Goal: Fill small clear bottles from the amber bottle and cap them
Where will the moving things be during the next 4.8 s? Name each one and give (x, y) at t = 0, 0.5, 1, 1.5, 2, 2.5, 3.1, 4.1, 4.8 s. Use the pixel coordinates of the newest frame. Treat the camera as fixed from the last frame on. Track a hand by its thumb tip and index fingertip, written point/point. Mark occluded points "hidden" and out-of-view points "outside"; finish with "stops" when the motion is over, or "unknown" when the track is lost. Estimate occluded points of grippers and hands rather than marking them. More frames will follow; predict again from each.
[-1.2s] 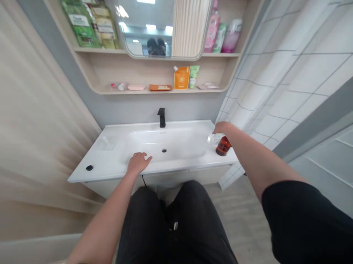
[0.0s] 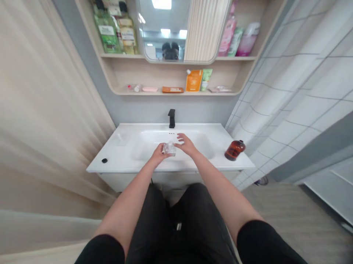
white pump cap with tube: (170, 144) (171, 148) (170, 149) (169, 150) (169, 149) (169, 148) (168, 146) (163, 142) (134, 146)
left hand: (172, 155)/(167, 146) (171, 155)/(169, 143) (171, 152)/(170, 149) (172, 155)/(169, 148) (172, 155)/(169, 148) (172, 155)/(169, 148) (170, 150)/(168, 141) (167, 145)/(164, 139) unknown
right hand: (174, 146)/(174, 137) (170, 159)/(172, 151) (169, 161)/(171, 152) stops

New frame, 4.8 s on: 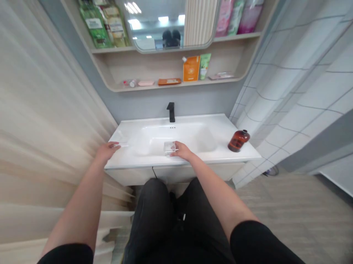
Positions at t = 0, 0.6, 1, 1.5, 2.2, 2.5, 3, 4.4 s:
small clear bottle: (170, 148) (171, 148) (170, 148) (170, 146) (166, 144) (165, 144) (163, 142) (162, 142)
white pump cap with tube: (134, 141) (118, 145) stops
large amber bottle: (238, 141) (238, 141) (238, 141) (238, 141) (238, 141) (237, 139) (191, 142) (176, 145)
right hand: (170, 156)/(172, 148) (171, 156)/(172, 148) (170, 156)/(171, 146) (170, 154)/(172, 145) (234, 139)/(254, 136) (229, 141)/(242, 136) (186, 146)/(191, 137) (174, 152)/(174, 141)

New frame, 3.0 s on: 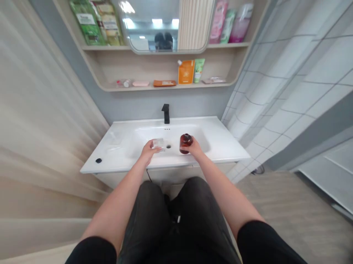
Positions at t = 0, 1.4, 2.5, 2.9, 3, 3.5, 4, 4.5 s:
large amber bottle: (186, 143) (170, 146) stops
right hand: (180, 148)/(186, 138) (169, 154)/(168, 142) stops

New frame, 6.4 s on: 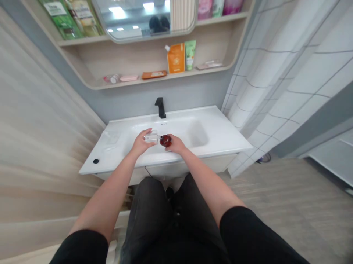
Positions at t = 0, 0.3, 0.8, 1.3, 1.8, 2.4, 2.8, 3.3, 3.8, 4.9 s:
small clear bottle: (151, 138) (152, 137) (152, 136) (153, 135) (153, 134) (155, 132) (156, 131) (158, 130) (160, 129) (165, 128)
left hand: (157, 143)/(152, 129) (158, 142)/(153, 128) (158, 142)/(154, 128) (158, 141)/(155, 127) (158, 140)/(156, 126) (158, 139)/(159, 124) (159, 138)/(160, 124) (158, 137)/(163, 123) (159, 134)/(167, 123) (162, 131)/(174, 124)

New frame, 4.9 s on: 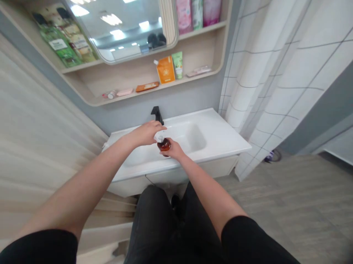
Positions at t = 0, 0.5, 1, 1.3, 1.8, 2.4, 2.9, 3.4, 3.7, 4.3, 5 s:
small clear bottle: (160, 136) (161, 136) (158, 136) (149, 142) (147, 149) (151, 151) (151, 153) (164, 149) (170, 148) (168, 150) (171, 149)
white pump cap with tube: (109, 161) (109, 161) (109, 161) (109, 161) (109, 161) (109, 161) (109, 161) (109, 161) (109, 161) (107, 161) (151, 146)
large amber bottle: (164, 146) (164, 146) (164, 146) (165, 147) (168, 144) (220, 133) stops
left hand: (157, 139)/(168, 131) (158, 139)/(168, 132) (156, 141)/(165, 131) (154, 147)/(149, 136) (150, 152)/(145, 146) (153, 155)/(149, 147) (154, 155)/(150, 148) (165, 153)/(162, 142) (145, 156)/(144, 152) (106, 164)/(106, 161) (152, 147)/(153, 147)
right hand: (160, 154)/(163, 141) (160, 154)/(163, 140) (161, 154)/(163, 141) (161, 155)/(163, 142) (164, 148)/(169, 137) (213, 135)/(221, 128) (218, 132)/(233, 123) (164, 158)/(164, 139) (167, 156)/(169, 144) (166, 157)/(168, 145) (169, 155)/(168, 141)

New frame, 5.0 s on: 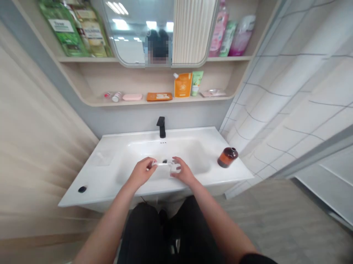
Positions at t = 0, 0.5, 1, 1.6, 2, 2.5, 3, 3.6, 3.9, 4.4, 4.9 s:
small clear bottle: (175, 168) (174, 168) (171, 168) (169, 168) (169, 166) (169, 166) (169, 165) (169, 165) (170, 165) (155, 166) (98, 161)
white pump cap with tube: (155, 164) (158, 165) (165, 165) (163, 164) (163, 162) (163, 161) (164, 161) (163, 162) (162, 161) (143, 161) (92, 165)
left hand: (156, 166)/(157, 165) (160, 166)/(160, 167) (167, 166)/(168, 161) (165, 164)/(165, 158) (165, 165)/(166, 158) (164, 164)/(166, 157) (164, 164)/(166, 157) (164, 163)/(165, 157) (165, 162)/(163, 158) (146, 163)/(143, 158) (98, 165)/(91, 162)
right hand: (172, 175)/(172, 158) (172, 176)/(170, 160) (169, 176)/(169, 160) (166, 176)/(165, 162) (165, 175)/(165, 160) (165, 174)/(165, 158) (165, 174)/(165, 159) (166, 173)/(166, 158) (166, 173)/(167, 157) (169, 168)/(166, 156) (168, 167)/(166, 160)

